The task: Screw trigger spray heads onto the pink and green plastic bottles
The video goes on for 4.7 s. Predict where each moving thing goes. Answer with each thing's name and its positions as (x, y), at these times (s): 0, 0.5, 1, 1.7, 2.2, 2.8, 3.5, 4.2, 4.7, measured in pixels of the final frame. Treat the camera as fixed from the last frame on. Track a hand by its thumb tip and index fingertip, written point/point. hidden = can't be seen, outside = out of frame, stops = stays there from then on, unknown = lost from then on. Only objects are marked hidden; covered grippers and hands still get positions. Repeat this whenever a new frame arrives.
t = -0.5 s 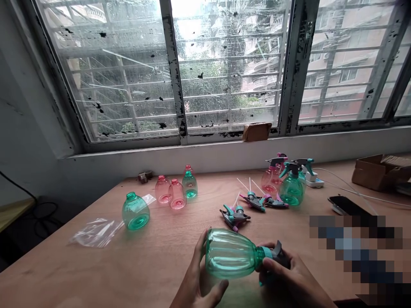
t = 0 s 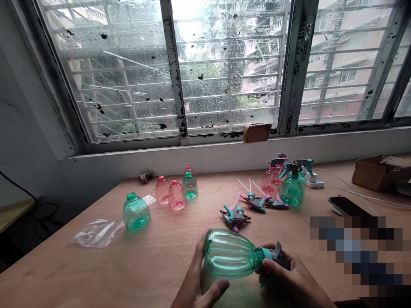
left hand: (222, 277)/(209, 232) (220, 269)/(211, 232) (221, 272)/(207, 230) (218, 269)/(209, 231) (223, 277)/(206, 233) (216, 269)/(210, 233) (217, 266)/(215, 233) (215, 270)/(210, 233) (217, 278)/(209, 233)

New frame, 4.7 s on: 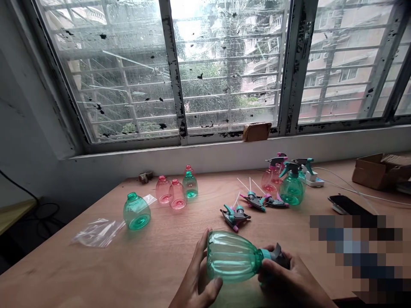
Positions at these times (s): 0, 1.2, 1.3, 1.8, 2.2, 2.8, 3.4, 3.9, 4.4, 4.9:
green plastic bottle: (233, 257) (231, 260) (231, 260) (233, 265) (225, 251) (245, 275) (291, 220) (314, 193) (309, 191) (309, 191)
teal and grey spray head: (276, 261) (276, 265) (276, 266) (275, 261) (275, 241) (265, 230) (306, 192) (325, 174) (319, 169) (319, 169)
left hand: (218, 276)/(209, 232) (213, 267)/(213, 235) (214, 267)/(213, 235) (224, 297)/(210, 239) (210, 255)/(214, 235) outside/(232, 255) outside/(234, 263) (238, 295)/(235, 263) (223, 265)/(218, 233) (183, 190)/(181, 183)
right hand: (262, 259)/(262, 256) (268, 257)/(260, 267) (267, 257)/(260, 269) (264, 246)/(265, 266) (298, 279)/(263, 251) (252, 306)/(249, 240) unknown

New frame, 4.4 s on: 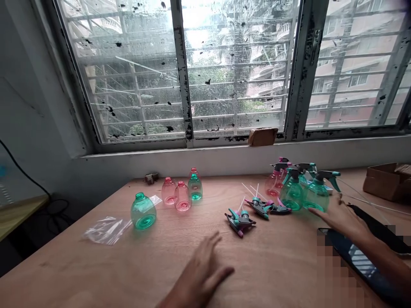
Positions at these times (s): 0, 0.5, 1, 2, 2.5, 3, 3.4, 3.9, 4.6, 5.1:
pink plastic bottle: (182, 198) (184, 198) (204, 266) (218, 259) (217, 245) (211, 240) (208, 238) (219, 247) (235, 253) (231, 250)
pink and grey spray head: (280, 210) (280, 210) (279, 208) (291, 246) (294, 247) (293, 248) (291, 245) (281, 257) (278, 262) (276, 261)
left hand: (228, 268)/(224, 236) (188, 191)/(187, 184) (207, 274)/(185, 236) (232, 289)/(209, 238) (229, 265)/(203, 227) (207, 244)/(198, 230) (198, 239)/(191, 227) (207, 246)/(203, 230) (226, 272)/(211, 228) (226, 268)/(208, 226)
right hand: (311, 199)/(336, 192) (270, 230)/(263, 211) (270, 212)/(268, 205) (291, 229)/(288, 243) (296, 232)/(287, 244) (295, 230)/(281, 236) (283, 240)/(277, 244) (270, 255)/(267, 247) (264, 260)/(262, 247) (261, 263)/(260, 250)

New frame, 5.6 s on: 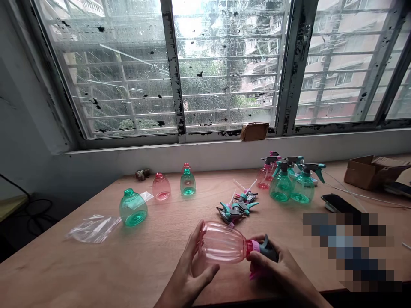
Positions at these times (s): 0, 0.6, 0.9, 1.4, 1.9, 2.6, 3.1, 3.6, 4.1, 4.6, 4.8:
pink plastic bottle: (223, 243) (225, 243) (223, 246) (226, 244) (223, 247) (218, 252) (217, 248) (223, 251) stops
left hand: (214, 260)/(203, 223) (215, 262)/(204, 225) (212, 257)/(203, 226) (216, 264)/(204, 224) (208, 247)/(208, 228) (199, 238)/(205, 231) (196, 238)/(202, 226) (208, 255)/(202, 228) (217, 268)/(201, 224) (220, 269)/(203, 225) (219, 266)/(206, 227)
right hand: (249, 251)/(249, 246) (252, 249)/(251, 250) (249, 251)/(248, 253) (251, 249)/(250, 251) (250, 252)/(251, 254) (244, 273)/(244, 254) (248, 263)/(246, 248) (250, 253)/(248, 250) (251, 253)/(251, 254) stops

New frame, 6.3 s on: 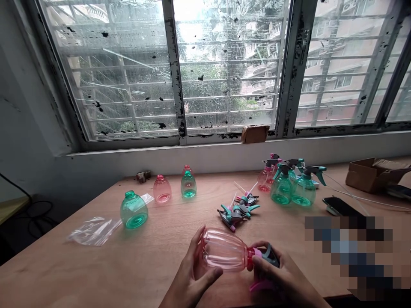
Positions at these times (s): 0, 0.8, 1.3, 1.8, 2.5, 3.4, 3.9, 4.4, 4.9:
pink plastic bottle: (224, 251) (227, 251) (228, 258) (226, 254) (227, 251) (227, 255) (228, 258) (227, 252) (228, 254)
left hand: (218, 265)/(206, 228) (221, 276)/(204, 227) (224, 285)/(210, 230) (219, 274)/(207, 231) (220, 274)/(205, 229) (216, 271)/(206, 230) (223, 285)/(207, 230) (221, 279)/(204, 229) (217, 274)/(206, 232)

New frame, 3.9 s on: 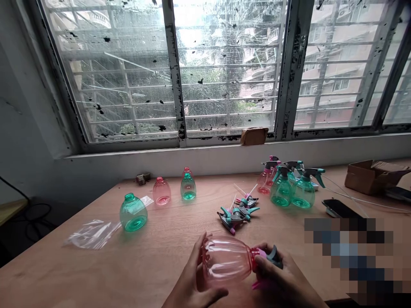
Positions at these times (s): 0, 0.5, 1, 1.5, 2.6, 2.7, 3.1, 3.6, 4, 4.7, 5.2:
left hand: (223, 287)/(207, 232) (220, 282)/(203, 231) (217, 276)/(206, 234) (221, 289)/(206, 230) (220, 279)/(207, 233) (220, 280)/(207, 232) (225, 284)/(210, 233) (219, 279)/(203, 230) (218, 277)/(205, 235) (220, 285)/(204, 230) (224, 288)/(205, 231)

